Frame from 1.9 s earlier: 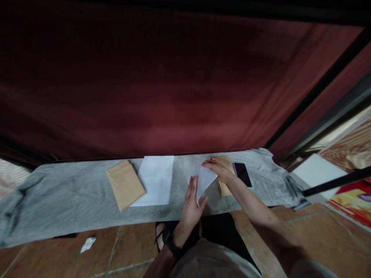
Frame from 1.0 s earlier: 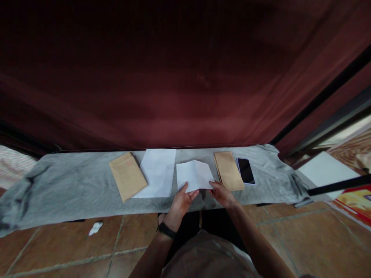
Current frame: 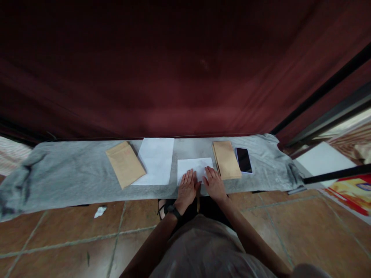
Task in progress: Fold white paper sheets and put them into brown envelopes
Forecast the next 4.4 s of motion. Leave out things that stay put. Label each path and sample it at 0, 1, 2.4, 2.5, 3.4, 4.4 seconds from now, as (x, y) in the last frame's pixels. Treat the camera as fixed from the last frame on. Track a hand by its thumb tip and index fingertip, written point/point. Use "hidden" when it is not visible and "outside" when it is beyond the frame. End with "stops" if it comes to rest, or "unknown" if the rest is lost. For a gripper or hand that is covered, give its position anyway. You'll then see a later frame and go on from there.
left hand: (199, 183)/(198, 173) (190, 177)/(188, 166) (196, 172)/(194, 162) (194, 172)/(191, 162) (196, 198)/(198, 183) (192, 176)/(190, 165)

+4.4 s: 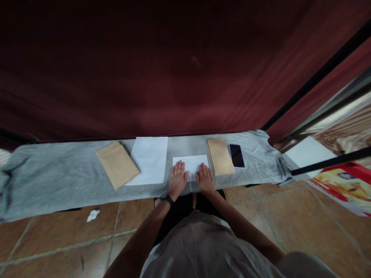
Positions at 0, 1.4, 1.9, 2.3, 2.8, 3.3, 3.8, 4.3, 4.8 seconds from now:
left hand: (187, 173)/(185, 163) (189, 171)/(186, 160) (191, 177)/(192, 167) (192, 177)/(193, 167) (192, 177)/(193, 167) (191, 177)/(192, 167) (184, 174)/(181, 164) (194, 169)/(190, 159) (188, 170)/(184, 160)
right hand: (196, 175)/(199, 165) (195, 167)/(196, 158) (194, 171)/(194, 162) (196, 182)/(197, 171) (201, 189)/(202, 176) (198, 188)/(197, 176) stops

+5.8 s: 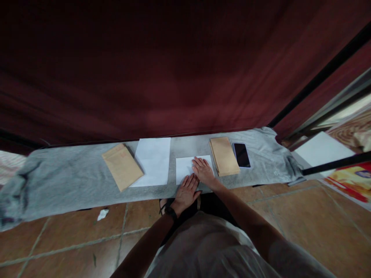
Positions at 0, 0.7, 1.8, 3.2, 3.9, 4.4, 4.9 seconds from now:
folded white paper sheet: (194, 169) (194, 170) (195, 169) (194, 170) (195, 170) (195, 170) (190, 156)
left hand: (200, 192)/(200, 179) (198, 190)/(196, 178) (194, 171)/(190, 161) (195, 183)/(197, 172) (195, 183)/(197, 172) (196, 184)/(196, 174) (189, 184)/(184, 172)
right hand: (194, 168)/(192, 162) (200, 180)/(200, 170) (202, 182)/(203, 170) (206, 182)/(205, 174) (193, 159)/(193, 157) (195, 159)/(193, 158) (199, 151)/(200, 152)

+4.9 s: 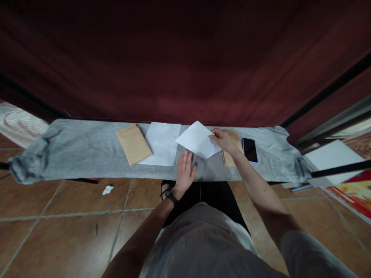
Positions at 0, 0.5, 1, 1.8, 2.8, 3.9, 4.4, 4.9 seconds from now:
folded white paper sheet: (199, 140) (200, 144) (200, 147) (200, 153) (199, 155) (198, 152) stops
left hand: (195, 167)/(192, 154) (194, 159)/(194, 154) (197, 155)/(195, 156) (191, 161)/(196, 157) (192, 165)/(191, 166) (188, 151)/(186, 152) (189, 149)/(186, 150) (188, 149)/(185, 148)
right hand: (209, 136)/(210, 138) (212, 140)/(214, 142) (209, 140)/(210, 141) (215, 163)/(209, 157) (211, 165)/(208, 163) (208, 150)/(209, 146) (200, 156)/(199, 149) (200, 157)/(200, 149)

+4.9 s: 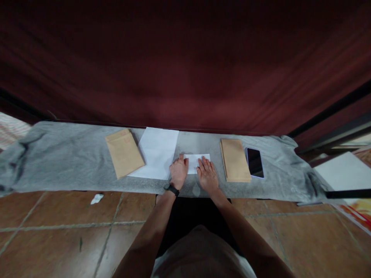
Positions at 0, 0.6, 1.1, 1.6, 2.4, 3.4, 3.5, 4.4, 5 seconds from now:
left hand: (186, 160)/(182, 158) (195, 172)/(192, 161) (194, 173)/(191, 161) (195, 173)/(192, 161) (195, 168)/(192, 157) (194, 169)/(191, 158) (194, 169)/(192, 158) (199, 169)/(197, 158) (199, 170)/(196, 158)
right hand: (199, 170)/(199, 160) (200, 170)/(200, 160) (203, 173)/(205, 162) (202, 180)/(204, 168) (203, 179)/(205, 168) (203, 173)/(202, 164) (200, 169)/(200, 161) (201, 170)/(200, 160) (206, 170)/(208, 159)

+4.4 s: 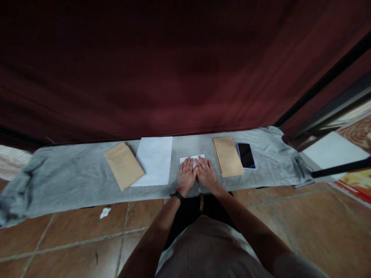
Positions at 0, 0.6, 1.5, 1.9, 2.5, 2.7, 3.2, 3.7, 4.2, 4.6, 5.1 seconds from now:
left hand: (196, 169)/(193, 160) (196, 171)/(192, 160) (196, 171)/(192, 161) (196, 171)/(192, 161) (195, 171)/(192, 159) (194, 171)/(191, 159) (191, 179)/(192, 168) (196, 179)/(195, 169) (198, 173)/(197, 163) (196, 175)/(197, 163) (191, 174)/(187, 164)
right hand: (198, 170)/(195, 161) (202, 169)/(203, 159) (202, 167)/(202, 158) (198, 159)/(196, 154) (199, 159)/(197, 157) (199, 160)/(196, 157) (204, 165)/(199, 162) (203, 178)/(199, 174) (202, 176)/(201, 167) (200, 174)/(198, 164) (203, 175)/(205, 164)

